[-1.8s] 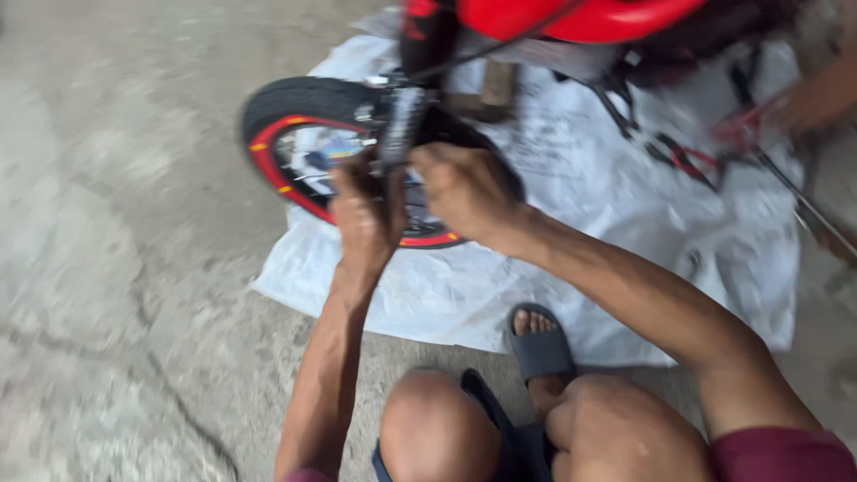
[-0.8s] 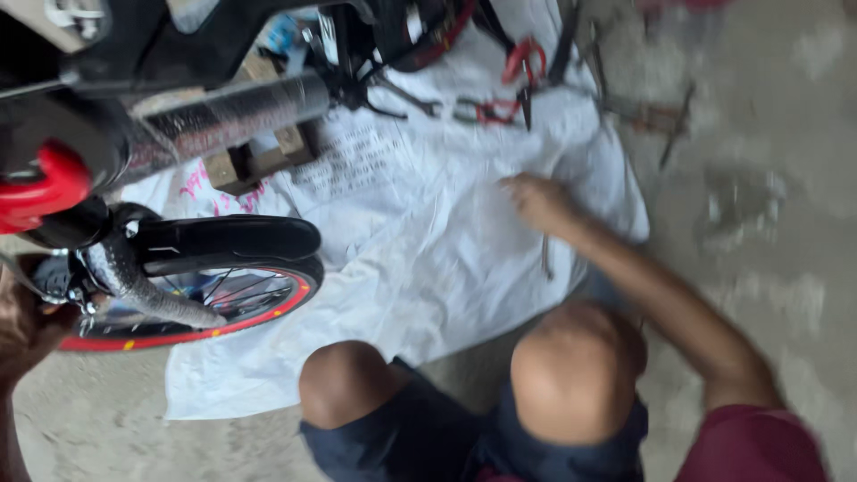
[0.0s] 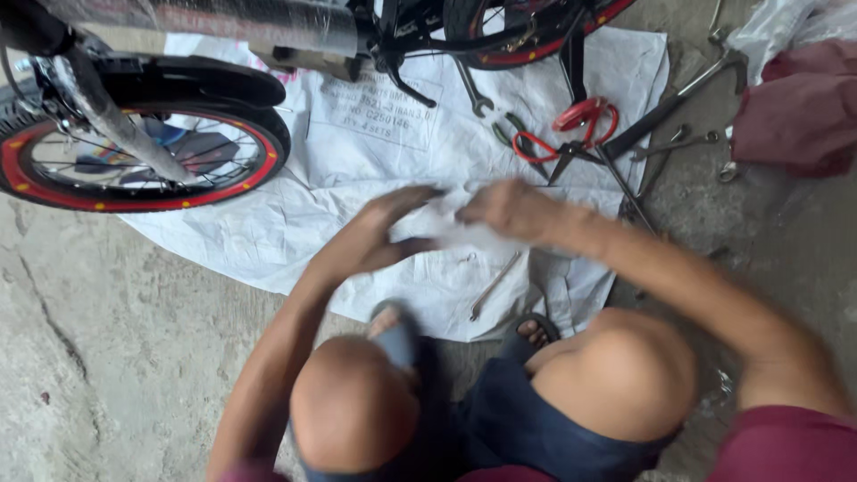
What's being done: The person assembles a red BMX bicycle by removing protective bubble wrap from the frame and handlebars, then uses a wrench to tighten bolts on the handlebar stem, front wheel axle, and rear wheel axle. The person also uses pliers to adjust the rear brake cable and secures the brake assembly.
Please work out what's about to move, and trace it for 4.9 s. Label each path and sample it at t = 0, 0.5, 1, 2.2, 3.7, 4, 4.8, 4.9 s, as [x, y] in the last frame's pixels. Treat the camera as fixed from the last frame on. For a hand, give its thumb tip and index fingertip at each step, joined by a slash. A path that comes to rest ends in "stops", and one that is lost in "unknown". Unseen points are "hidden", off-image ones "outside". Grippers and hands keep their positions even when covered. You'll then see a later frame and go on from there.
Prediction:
clear bubble wrap strip: [466, 230] [574, 197] [681, 140] [710, 131] [532, 55] [484, 44] [434, 38] [433, 35]
left hand: [419, 246]/[422, 205] [510, 156]/[520, 125] [516, 74]/[508, 70] [589, 148]/[584, 136] [505, 21]/[488, 23] [458, 41]/[448, 36] [398, 33]/[394, 30] [396, 36]/[375, 33]
right hand: [481, 217]/[469, 214] [594, 161]/[621, 146] [812, 108]/outside [782, 38]/outside outside outside outside outside

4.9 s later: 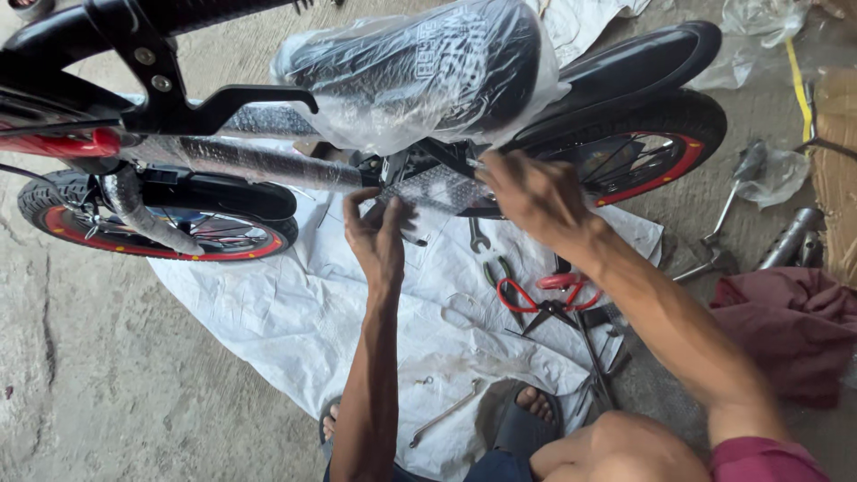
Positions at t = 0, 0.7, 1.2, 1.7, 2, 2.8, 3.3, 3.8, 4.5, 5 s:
clear bubble wrap strip: [439, 190] [473, 170] [486, 174] [512, 215] [497, 196] [513, 197] [506, 191] stops
left hand: [396, 197]/[381, 189] [438, 187]/[452, 153] [440, 186]/[455, 147] [459, 184]/[457, 159] [455, 178]/[451, 165] [480, 187]/[452, 168] [470, 180]/[451, 171] [470, 179]/[453, 169] [473, 177]/[453, 167] [467, 179]/[453, 167]
right hand: [477, 182]/[486, 166] [485, 178]/[507, 170] [512, 191]/[530, 198] [470, 240]/[464, 220] [489, 203]/[509, 182] [521, 191]/[523, 162] [519, 193]/[526, 181] [519, 199]/[524, 188] [517, 200]/[526, 187] [512, 196]/[520, 178]

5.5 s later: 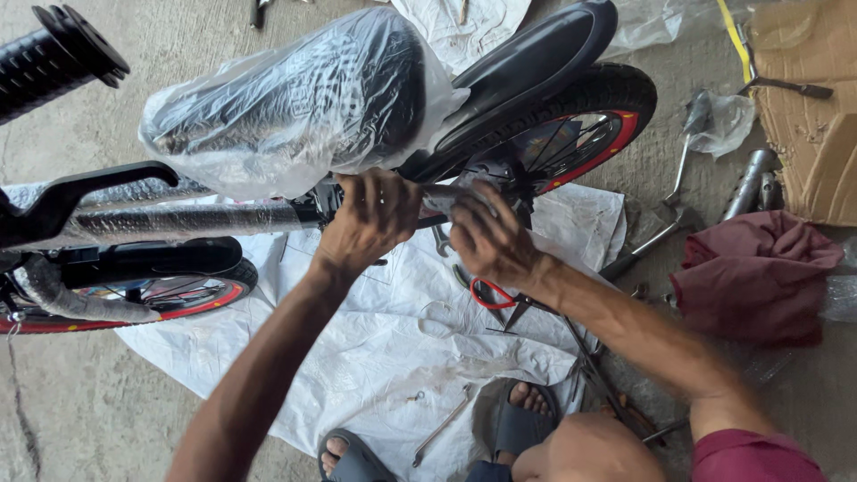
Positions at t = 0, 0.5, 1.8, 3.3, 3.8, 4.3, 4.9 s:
clear bubble wrap strip: [439, 197] [450, 198] [467, 198] [442, 193] [441, 190] [471, 190] [512, 194]
left hand: [406, 189]/[391, 175] [443, 195]/[441, 208] [455, 206]/[438, 217] [432, 202]/[462, 186] [458, 171]/[484, 173] [472, 159]/[471, 155] [507, 198]/[461, 187]
right hand: [464, 210]/[463, 204] [482, 236]/[472, 217] [530, 178]/[509, 156] [482, 195]/[475, 170] [502, 191]/[482, 174] [547, 192]/[527, 182] [569, 234]/[565, 185]

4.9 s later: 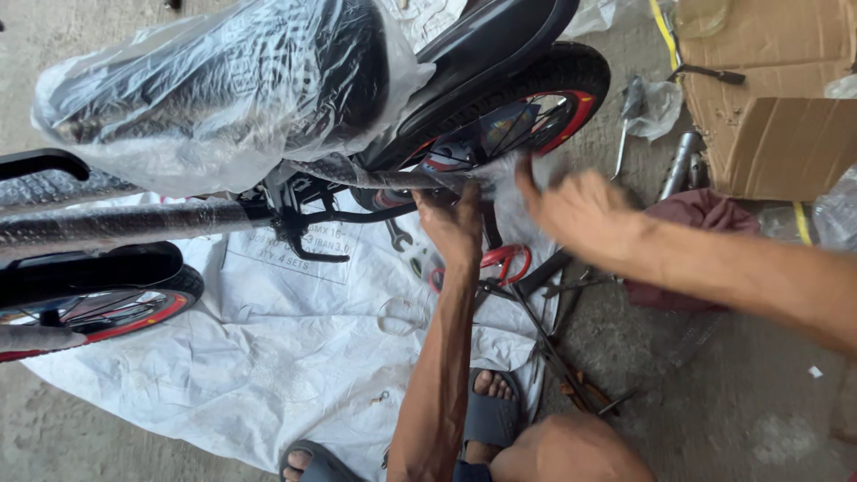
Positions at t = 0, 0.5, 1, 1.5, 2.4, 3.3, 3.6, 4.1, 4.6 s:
clear bubble wrap strip: [475, 178] [468, 176] [476, 197] [479, 201] [473, 200] [465, 198] [462, 198] [459, 191] [431, 185]
red-handled scissors: [493, 277] [493, 277] [493, 277] [490, 295] [626, 250] [555, 195] [527, 201] [526, 223] [588, 229]
left hand: [471, 183]/[423, 174] [463, 196]/[433, 176] [457, 203]/[449, 212] [457, 202]/[453, 191] [463, 208]/[453, 200] [482, 233]/[443, 221] [484, 236]/[445, 231] [484, 243]/[466, 203] [457, 223]/[445, 188]
right hand: [534, 215]/[527, 167] [532, 153]/[535, 148] [506, 273]/[506, 241] [508, 275]/[502, 262] [615, 270]/[622, 259] [558, 228]/[579, 187] [534, 237]/[541, 176] [531, 233]/[542, 210] [490, 207]/[491, 178]

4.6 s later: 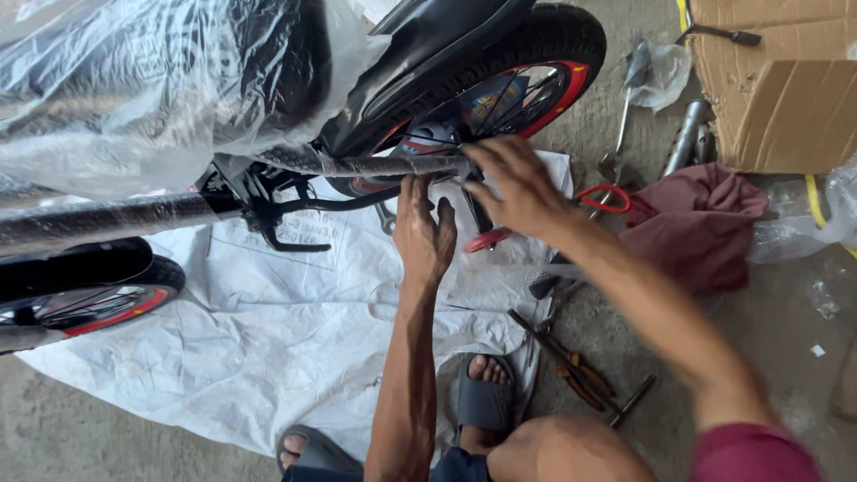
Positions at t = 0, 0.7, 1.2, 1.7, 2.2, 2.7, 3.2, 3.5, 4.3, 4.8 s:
clear bubble wrap strip: [415, 165] [407, 164] [401, 164] [352, 151] [351, 150] [346, 171] [342, 176] stops
thin clear plastic tie: [388, 300] [388, 300] [384, 304] [381, 307] [377, 310] [464, 203] [455, 192] [461, 193] [434, 212] [447, 192]
left hand: [444, 204]/[431, 167] [417, 155]/[437, 169] [422, 151]/[436, 161] [453, 145]/[466, 106] [450, 144]/[472, 109] [424, 173]/[439, 138] [421, 185]/[440, 163] [421, 178]/[446, 159] [429, 175]/[444, 145] [427, 162]/[425, 153]
right hand: [479, 186]/[479, 155] [458, 163]/[457, 132] [453, 163]/[457, 155] [455, 163]/[457, 149] [373, 316]/[372, 310] [473, 187]/[464, 181] [455, 166]/[454, 176] [445, 161]/[452, 173] [417, 181]/[423, 197] [445, 188]/[430, 172]

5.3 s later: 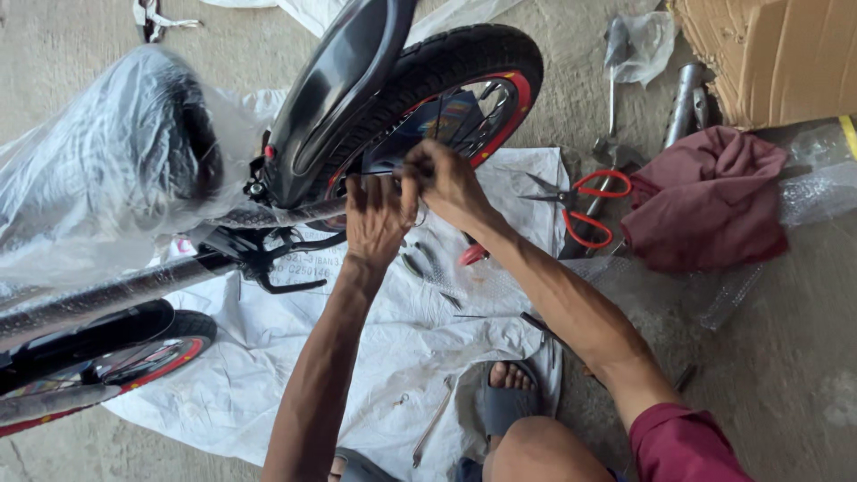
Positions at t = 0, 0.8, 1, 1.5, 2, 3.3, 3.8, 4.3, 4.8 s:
clear bubble wrap strip: [328, 209] [334, 203] [333, 201] [355, 197] [355, 197] [276, 185] [296, 188] [298, 185] [300, 182]
thin clear plastic tie: [418, 204] [412, 156] [416, 151] [431, 184] [410, 245] hidden hidden hidden hidden
left hand: [403, 194]/[401, 173] [407, 188]/[398, 170] [400, 194]/[391, 175] [401, 225]/[394, 211] [422, 258]/[415, 257] [250, 201]/[266, 189] [250, 175]/[279, 177] [297, 175]/[303, 155] [295, 184]/[303, 179]
right hand: [405, 172]/[411, 163] [427, 135]/[436, 121] [430, 122]/[441, 103] [445, 184]/[460, 163] [430, 234]/[420, 233] [269, 164]/[269, 150] [281, 192]/[279, 184] [283, 181]/[272, 164] [273, 180]/[270, 162]

